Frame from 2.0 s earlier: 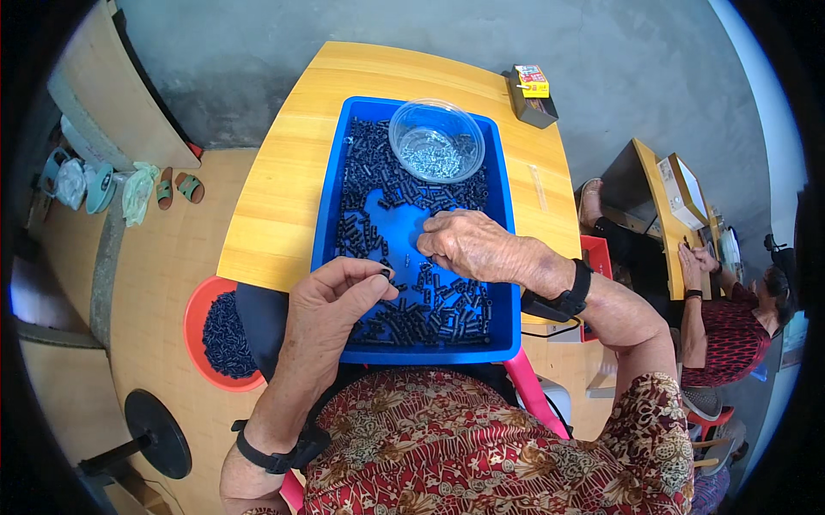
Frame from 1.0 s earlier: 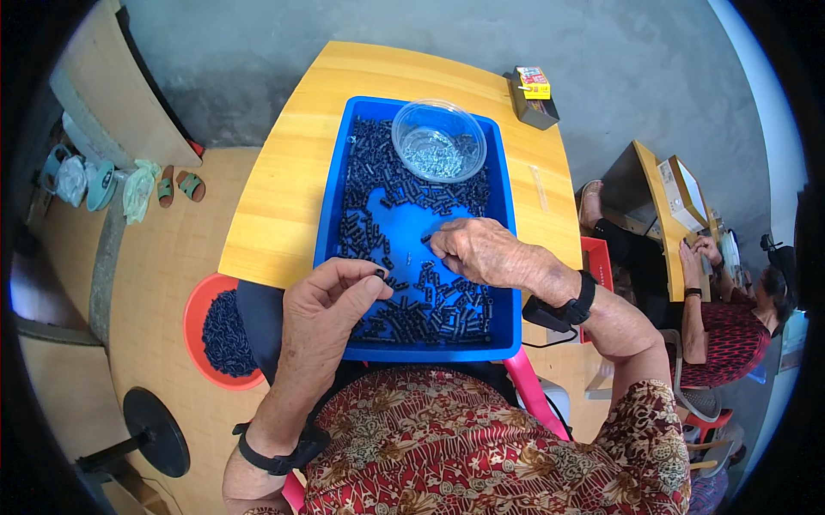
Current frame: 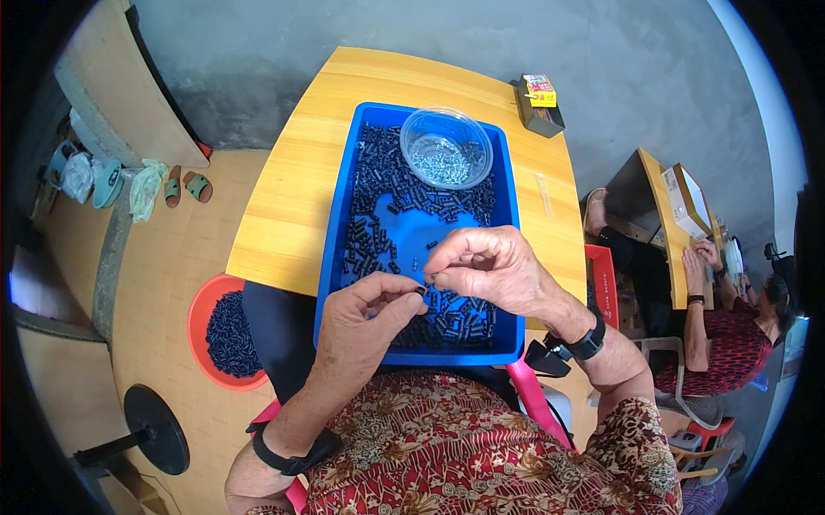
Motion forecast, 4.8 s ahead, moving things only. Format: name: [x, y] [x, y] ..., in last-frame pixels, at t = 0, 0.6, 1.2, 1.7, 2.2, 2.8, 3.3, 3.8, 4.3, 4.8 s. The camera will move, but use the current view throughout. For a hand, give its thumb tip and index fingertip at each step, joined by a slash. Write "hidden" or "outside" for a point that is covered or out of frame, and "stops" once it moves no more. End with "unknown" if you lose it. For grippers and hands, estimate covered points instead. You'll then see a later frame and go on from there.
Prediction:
small black plastic sleeve: [420, 291] [432, 295] [433, 295] [433, 288] [426, 287] [425, 279] [395, 279] [406, 285] [425, 288] [432, 291]
small black plastic insert: [432, 245] [432, 245] [432, 245] [432, 245] [432, 245] [432, 245] [432, 245] [424, 249] [438, 269] [439, 277]
left hand: [418, 300]/[420, 291] [428, 305]/[429, 295] [430, 305]/[429, 295] [426, 296]/[429, 286] [423, 294]/[428, 288] [422, 286]/[426, 278] [394, 290]/[395, 277] [405, 295]/[406, 283] [423, 300]/[424, 289] [430, 301]/[432, 288]
right hand: [441, 277]/[433, 274] [453, 275]/[443, 275] [446, 291]/[444, 290] [439, 308]/[438, 281] [432, 307]/[435, 286] [440, 295]/[437, 266] [452, 237]/[450, 230] [440, 255]/[438, 249] [450, 267]/[441, 262] [452, 281]/[447, 272]

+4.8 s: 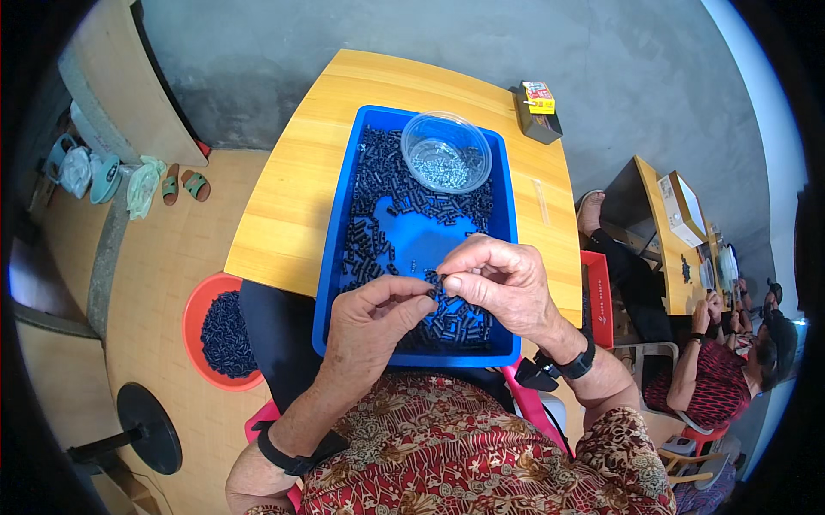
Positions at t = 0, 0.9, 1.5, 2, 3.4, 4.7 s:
small black plastic sleeve: [431, 294] [432, 303] [434, 288] [434, 290] [262, 269] hidden
small black plastic insert: [440, 279] [439, 286] [438, 291] [437, 294] [254, 273] hidden
left hand: [429, 303]/[431, 291] [429, 311]/[433, 299] [425, 293]/[430, 286] [427, 295]/[435, 293] [260, 282]/[264, 271] [339, 302]/[350, 284]
right hand: [450, 284]/[446, 276] [448, 303]/[440, 295] [434, 306]/[436, 270] [436, 305]/[436, 274] [443, 291]/[443, 275] [470, 244]/[461, 233]

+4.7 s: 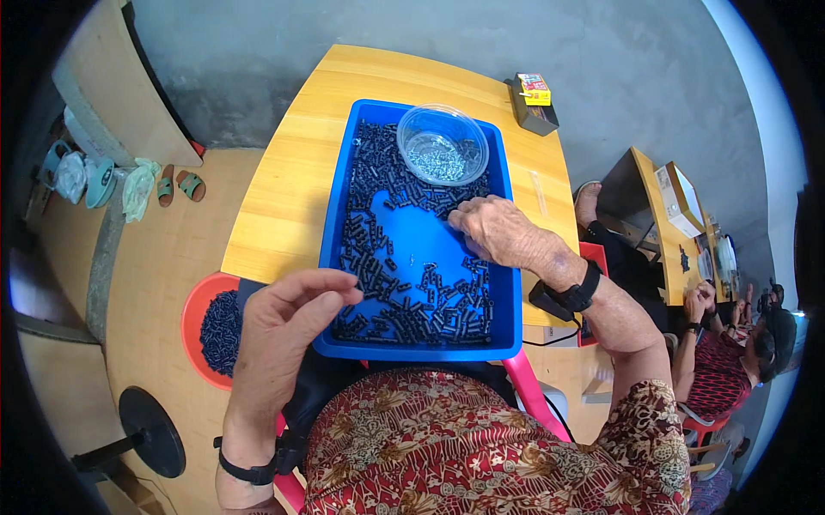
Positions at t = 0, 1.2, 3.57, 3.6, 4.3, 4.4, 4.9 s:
small black plastic sleeve: hidden [413, 275] hidden hidden [390, 280] [381, 282] [374, 283]
left hand: [338, 298]/[348, 279] [413, 283]/[411, 262] [413, 281]/[417, 277] [414, 281]/[417, 277] [386, 287]/[384, 281] [379, 292]/[374, 283] [371, 293]/[365, 285]
right hand: [469, 238]/[460, 226] [427, 298]/[423, 278] [421, 293]/[424, 274] [421, 293]/[424, 274] [435, 257]/[435, 244] [430, 250]/[428, 241] [422, 262]/[422, 259]

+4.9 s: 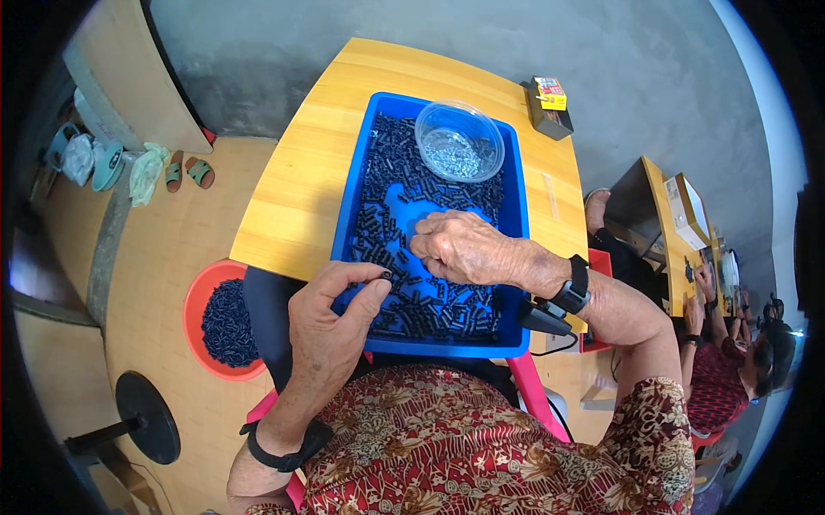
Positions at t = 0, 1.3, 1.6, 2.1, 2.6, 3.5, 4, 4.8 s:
small black plastic sleeve: [385, 276] [385, 279] [386, 280] [386, 276] [413, 278] hidden hidden [421, 285]
tiny metal pin: hidden hidden hidden [401, 238] [423, 277] hidden hidden hidden
left hand: [382, 286]/[377, 277] [382, 289]/[375, 278] [382, 290]/[376, 277] [381, 287]/[379, 275] [405, 290]/[405, 277] [420, 295]/[417, 283] stops
right hand: [433, 257]/[432, 254] [429, 232]/[423, 223] [413, 240]/[409, 230] [415, 243]/[420, 239] [436, 273]/[434, 264] [447, 292]/[445, 286] [449, 296]/[449, 290] [443, 298]/[438, 287]

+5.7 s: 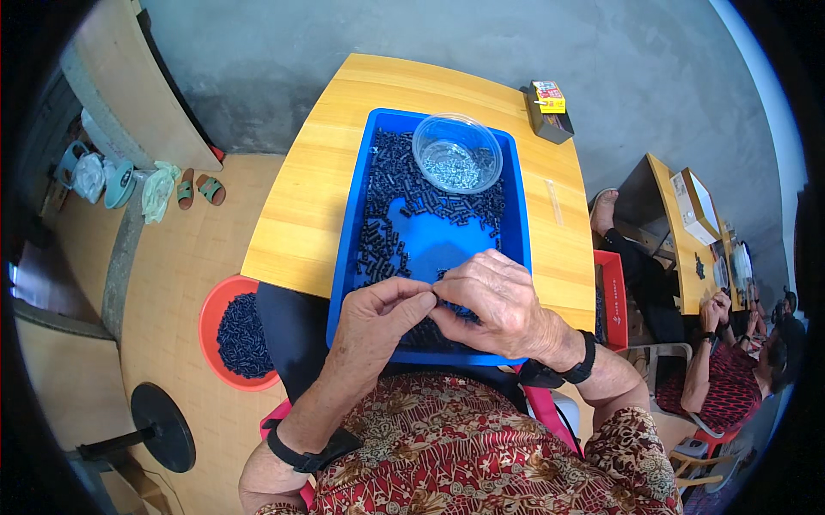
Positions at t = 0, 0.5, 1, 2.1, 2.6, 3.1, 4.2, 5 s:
small black plastic sleeve: [433, 294] [431, 292] [437, 294] [426, 279] [413, 283] [383, 293] [388, 292] [413, 286]
left hand: [430, 297]/[435, 291] [426, 295]/[430, 291] [432, 299]/[435, 294] [427, 286]/[428, 275] [413, 293]/[415, 282] [385, 305]/[382, 290] [388, 304]/[387, 290] [412, 299]/[411, 283]
right hand: [440, 306]/[445, 294] [438, 309]/[443, 291] [443, 307]/[447, 292] [442, 304]/[447, 286] [459, 271]/[454, 245] [451, 276]/[448, 271] [442, 300]/[441, 294] [431, 309]/[438, 300]

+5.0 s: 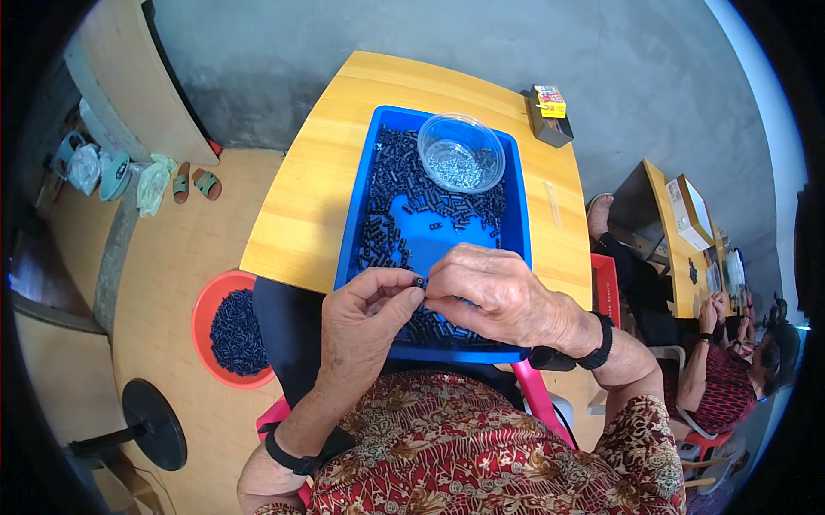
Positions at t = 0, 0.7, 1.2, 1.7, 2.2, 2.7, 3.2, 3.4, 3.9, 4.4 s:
small black plastic sleeve: [419, 282] [416, 276] [420, 272] [432, 275] [441, 282] [443, 284] stops
small black plastic insert: hidden [428, 288] [432, 279] [450, 273] [450, 275] [451, 279] stops
left hand: [418, 295]/[416, 279] [418, 291]/[414, 272] [423, 285]/[418, 267] [432, 286]/[431, 270] [438, 294]/[439, 278] [440, 295]/[442, 282] stops
right hand: [437, 305]/[445, 296] [435, 301]/[439, 289] [441, 291]/[444, 279] [458, 279]/[461, 271] [461, 282]/[462, 275] [465, 284]/[466, 278] [465, 284]/[463, 279] [466, 282]/[467, 277] [462, 288]/[464, 284] [461, 287]/[465, 282]

